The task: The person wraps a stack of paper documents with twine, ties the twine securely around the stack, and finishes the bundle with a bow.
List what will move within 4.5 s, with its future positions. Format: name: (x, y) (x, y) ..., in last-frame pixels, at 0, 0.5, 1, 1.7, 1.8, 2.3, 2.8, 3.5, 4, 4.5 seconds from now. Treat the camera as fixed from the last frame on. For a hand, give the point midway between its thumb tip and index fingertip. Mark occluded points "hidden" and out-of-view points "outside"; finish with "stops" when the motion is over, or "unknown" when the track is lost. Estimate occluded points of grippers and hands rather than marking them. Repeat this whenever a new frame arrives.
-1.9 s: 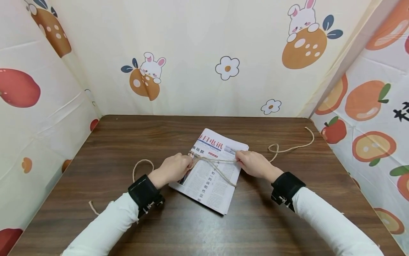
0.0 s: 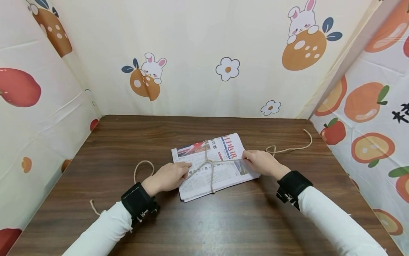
stack of folded newspapers: (214, 166) (213, 167) (212, 167) (213, 167) (213, 167) (213, 167) (215, 163) (216, 162) (216, 157) (215, 140)
length of tan twine: (210, 162) (210, 163) (209, 162) (208, 162) (208, 162) (208, 162) (210, 157) (211, 156) (211, 152) (210, 140)
left hand: (182, 179) (179, 173) (173, 166) (172, 165) (172, 165) (171, 165) (177, 160) (179, 158) (179, 153) (174, 135)
right hand: (245, 161) (247, 166) (247, 159) (247, 156) (248, 156) (249, 157) (250, 159) (252, 158) (253, 154) (256, 139)

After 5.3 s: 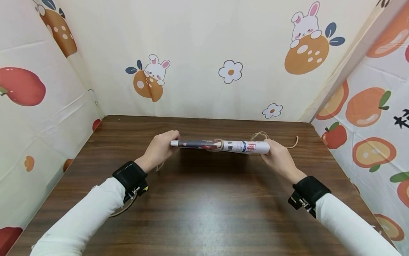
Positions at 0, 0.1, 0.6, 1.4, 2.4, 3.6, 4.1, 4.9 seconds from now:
stack of folded newspapers: (219, 146) (219, 153) (216, 169) (216, 173) stops
length of tan twine: (218, 145) (218, 152) (211, 169) (211, 173) (211, 173) (211, 173) (211, 173) (208, 164)
left hand: (175, 145) (175, 151) (176, 171) (169, 180) (132, 168) (148, 142) (161, 133) (194, 143)
right hand: (263, 150) (264, 156) (261, 178) (270, 180) (273, 182) (264, 172) (261, 171) (238, 160)

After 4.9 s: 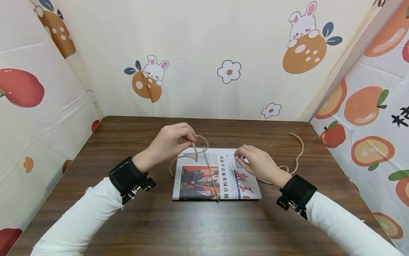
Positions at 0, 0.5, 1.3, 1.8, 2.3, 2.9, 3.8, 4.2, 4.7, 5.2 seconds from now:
left hand: (193, 143) (212, 154) (210, 152) (187, 157) (180, 165) (179, 164) (177, 163) stops
right hand: (237, 159) (226, 155) (244, 145) (267, 154) (273, 168) (275, 161) (303, 154) (302, 163) (305, 153) (295, 127)

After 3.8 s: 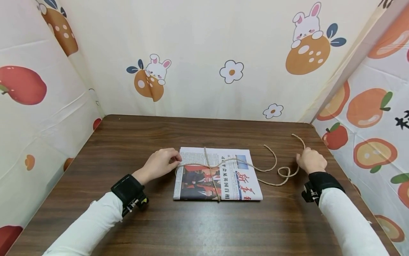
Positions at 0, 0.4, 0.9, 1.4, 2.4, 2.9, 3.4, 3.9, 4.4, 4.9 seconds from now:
left hand: (179, 163) (179, 163) (178, 163) (178, 162) (197, 145) (201, 154) (198, 154) (197, 147) (191, 143) (188, 141)
right hand: (305, 156) (303, 164) (307, 154) (297, 128) (233, 137) (224, 145) (227, 148) (221, 152) (212, 169) (212, 182)

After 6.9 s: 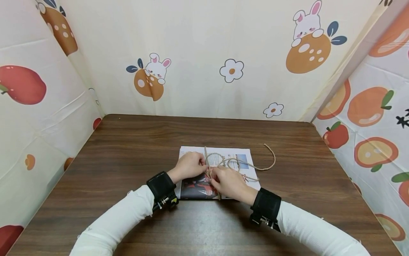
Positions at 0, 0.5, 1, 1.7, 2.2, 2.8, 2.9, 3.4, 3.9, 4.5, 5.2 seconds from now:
length of tan twine: (213, 166) (213, 166) (215, 166) (218, 166) (220, 164) (223, 162) (223, 162) (224, 161) (221, 161) (217, 165) (216, 164)
left hand: (203, 168) (204, 172) (211, 169) (217, 176) (217, 172) (220, 168) (220, 166) (222, 162) (215, 163) (206, 192) (192, 178)
right hand: (214, 182) (217, 181) (221, 179) (224, 172) (232, 162) (245, 166) (245, 166) (245, 163) (249, 159) (246, 159) (251, 164)

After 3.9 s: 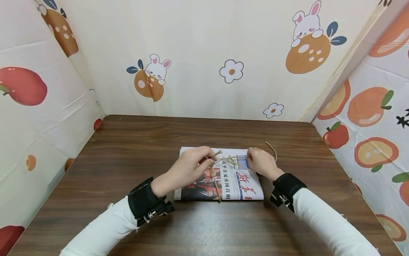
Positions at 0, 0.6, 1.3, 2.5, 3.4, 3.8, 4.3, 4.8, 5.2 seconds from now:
length of tan twine: (220, 161) (217, 165) (216, 164) (216, 158) (217, 157) (217, 157) (216, 156) (213, 156) (212, 157)
left hand: (215, 164) (206, 192) (192, 179) (195, 156) (185, 147) (171, 150) (148, 151) (132, 152) (131, 154)
right hand: (249, 159) (246, 160) (251, 164) (240, 183) (251, 168) (258, 161) (264, 158) stops

